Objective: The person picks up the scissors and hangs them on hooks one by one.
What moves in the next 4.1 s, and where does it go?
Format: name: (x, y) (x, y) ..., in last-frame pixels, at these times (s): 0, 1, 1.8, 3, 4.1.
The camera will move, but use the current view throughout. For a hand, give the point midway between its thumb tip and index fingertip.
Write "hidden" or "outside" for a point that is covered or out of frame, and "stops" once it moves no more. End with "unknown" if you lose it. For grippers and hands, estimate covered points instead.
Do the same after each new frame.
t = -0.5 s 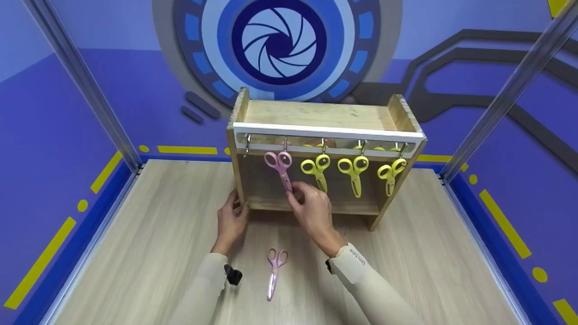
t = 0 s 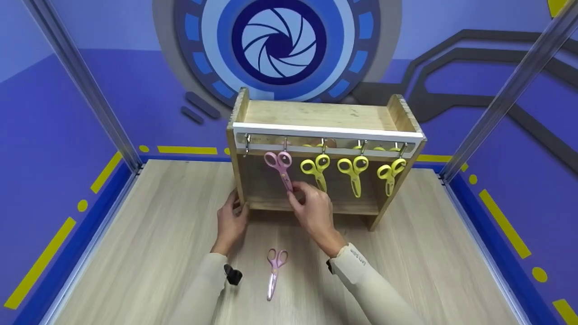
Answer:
pink scissors: (275, 270) (275, 270) (276, 262) (288, 263) (289, 263)
right hand: (293, 193) (273, 254) (271, 282) (307, 270) (306, 270)

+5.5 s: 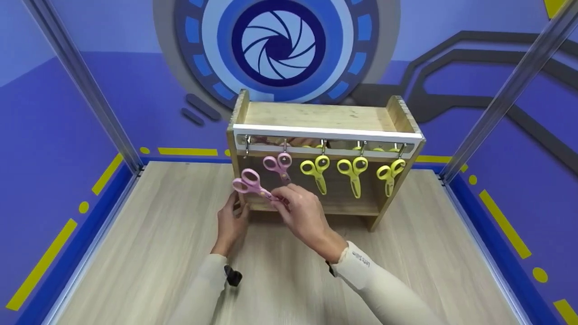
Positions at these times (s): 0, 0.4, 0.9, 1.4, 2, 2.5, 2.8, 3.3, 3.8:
pink scissors: (258, 190) (252, 176) (253, 176) (250, 173) (247, 171) stops
right hand: (275, 203) (266, 194) (266, 193) (263, 194) (259, 192) (259, 192) (259, 192) (261, 191) (267, 201)

